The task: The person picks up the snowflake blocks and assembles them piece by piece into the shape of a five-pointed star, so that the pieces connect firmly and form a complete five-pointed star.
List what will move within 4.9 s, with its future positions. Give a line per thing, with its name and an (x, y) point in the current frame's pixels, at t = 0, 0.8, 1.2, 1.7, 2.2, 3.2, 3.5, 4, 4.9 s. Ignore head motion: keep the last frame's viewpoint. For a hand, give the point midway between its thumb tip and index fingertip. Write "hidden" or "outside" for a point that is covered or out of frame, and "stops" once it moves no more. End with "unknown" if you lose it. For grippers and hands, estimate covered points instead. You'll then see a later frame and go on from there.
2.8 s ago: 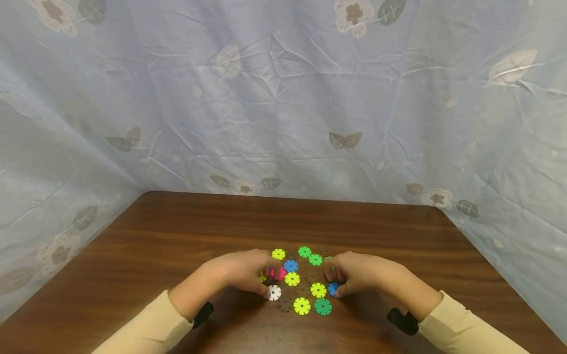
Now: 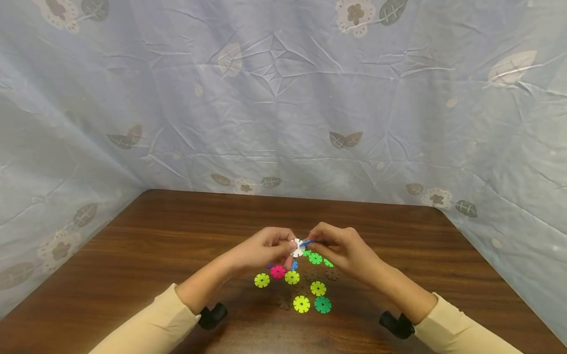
white snowflake block: (297, 248) (291, 236) (292, 235) (292, 232) (295, 233) (287, 231) (262, 237) (248, 257) hidden
light blue snowflake block: (306, 243) (297, 226) (299, 227) (299, 222) (302, 223) (295, 219) (266, 229) (251, 244) (251, 245)
yellow snowflake block: (318, 288) (317, 288) (316, 286) (312, 234) (306, 230) (296, 229) (270, 236) (254, 251) (256, 250)
left hand: (295, 249) (289, 238) (290, 237) (290, 235) (293, 236) (290, 234) (260, 244) (247, 257) (258, 258)
right hand: (308, 246) (315, 287) (314, 280) (315, 236) (311, 233) (300, 231) (308, 233) (318, 245) (326, 263)

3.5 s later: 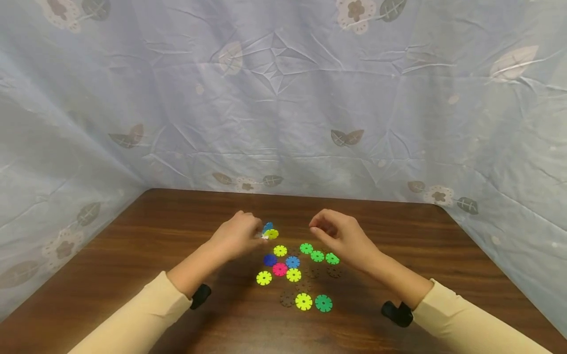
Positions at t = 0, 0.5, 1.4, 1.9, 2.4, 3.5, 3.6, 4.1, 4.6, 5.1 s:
white snowflake block: (264, 235) (250, 255) hidden hidden hidden hidden hidden hidden hidden hidden
light blue snowflake block: (268, 227) (253, 242) (253, 243) (253, 243) (253, 243) hidden hidden hidden hidden hidden
yellow snowflake block: (272, 234) (256, 249) (258, 248) hidden hidden hidden hidden hidden hidden hidden
yellow snowflake block: (264, 278) (264, 278) (264, 278) (266, 279) (266, 279) (295, 245) (297, 245) (298, 244) (300, 245) (293, 240)
brown snowflake block: (334, 272) (334, 272) (334, 272) (334, 273) (333, 273) (312, 239) (310, 239) (310, 238) (309, 242) (303, 235)
left hand: (262, 242) (248, 255) (260, 256) (264, 281) (266, 280) (293, 246) (294, 247) (295, 246) (297, 247) (292, 239)
right hand: (310, 231) (320, 242) (327, 261) (332, 274) (329, 273) (315, 240) (314, 240) (313, 241) stops

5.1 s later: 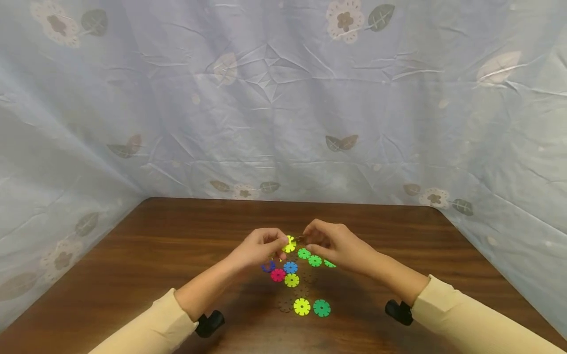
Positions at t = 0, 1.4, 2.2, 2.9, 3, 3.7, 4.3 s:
yellow snowflake block: (289, 244) (287, 241) (293, 243) (293, 243) (293, 243) (279, 244) (246, 271)
brown snowflake block: (299, 239) (291, 230) (298, 232) (298, 233) (298, 232) (286, 234) (252, 264)
brown snowflake block: (311, 278) (304, 245) (305, 238) (302, 239) (302, 239) (291, 241) (255, 271)
left hand: (288, 244) (284, 244) (289, 246) (290, 247) (289, 246) (281, 246) (245, 279)
right hand: (306, 247) (307, 246) (309, 239) (304, 242) (304, 241) (296, 241) (308, 238)

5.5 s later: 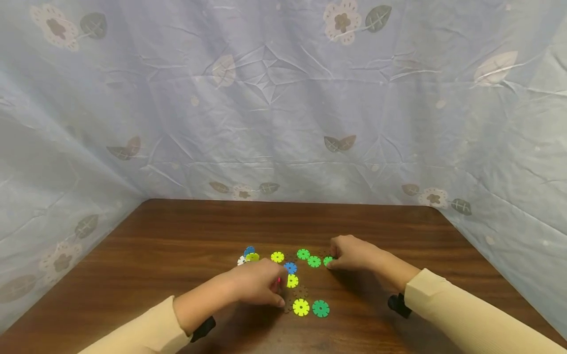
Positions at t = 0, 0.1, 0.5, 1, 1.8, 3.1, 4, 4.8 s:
brown snowflake block: (286, 307) (285, 304) (285, 303) (285, 304) (289, 271) (293, 254) (287, 248) (290, 249)
light green snowflake block: (329, 262) (329, 261) (329, 261) (329, 260) (319, 253) (299, 245) (288, 233) (290, 234)
left hand: (282, 298) (284, 301) (285, 303) (285, 303) (289, 274) (291, 250) (285, 245) (287, 250)
right hand: (329, 262) (328, 262) (328, 262) (328, 261) (316, 252) (301, 247) (299, 280) (300, 284)

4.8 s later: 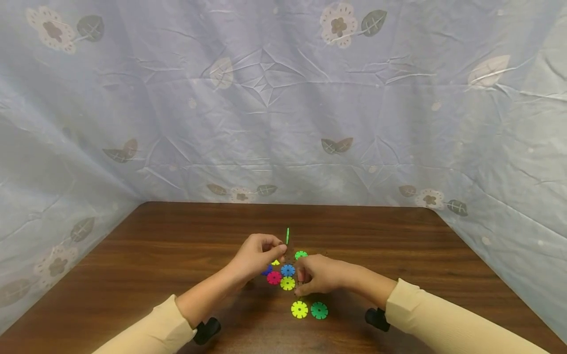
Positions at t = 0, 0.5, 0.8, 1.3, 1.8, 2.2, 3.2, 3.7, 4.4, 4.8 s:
brown snowflake block: (288, 251) (287, 252) (288, 253) (287, 253) (286, 253) (286, 252) (275, 255) (246, 290) (240, 295) (240, 303)
light green snowflake block: (288, 236) (288, 238) (290, 239) (291, 241) (291, 242) (290, 240) (280, 245) (254, 282) (246, 286) (247, 286)
brown snowflake block: (299, 286) (301, 248) (298, 243) (297, 246) (296, 248) (294, 247) (283, 253) (257, 291) (250, 295) hidden
left hand: (285, 252) (282, 249) (284, 249) (285, 250) (284, 251) (283, 249) (276, 259) (242, 299) (238, 305) (262, 284)
right hand: (298, 286) (301, 249) (301, 242) (298, 246) (295, 249) (293, 247) (284, 251) (300, 265) (309, 285) (315, 305)

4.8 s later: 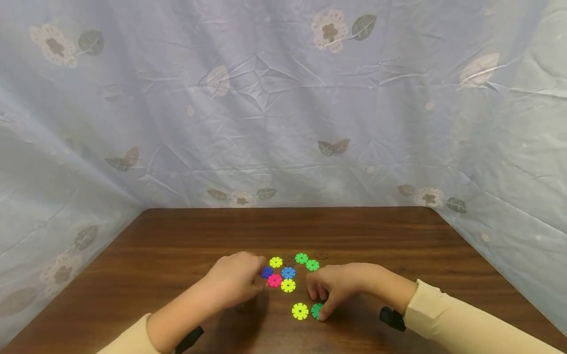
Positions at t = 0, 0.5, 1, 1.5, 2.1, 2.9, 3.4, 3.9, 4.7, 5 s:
yellow snowflake block: (300, 312) (301, 310) (303, 309) (301, 291) (294, 260) (294, 257) (292, 258) (295, 262) (285, 253) (286, 254)
dark green snowflake block: (318, 311) (318, 305) (317, 302) (312, 285) (306, 252) (303, 254) (299, 255) (301, 257) (289, 241) (290, 242)
left hand: (261, 286) (300, 312) (300, 311) (298, 290) (292, 259) (291, 257) (289, 260) (294, 264) (283, 254) (285, 254)
right hand: (315, 306) (317, 304) (312, 301) (311, 285) (308, 257) (304, 259) (301, 260) (302, 260) (310, 267) (311, 268)

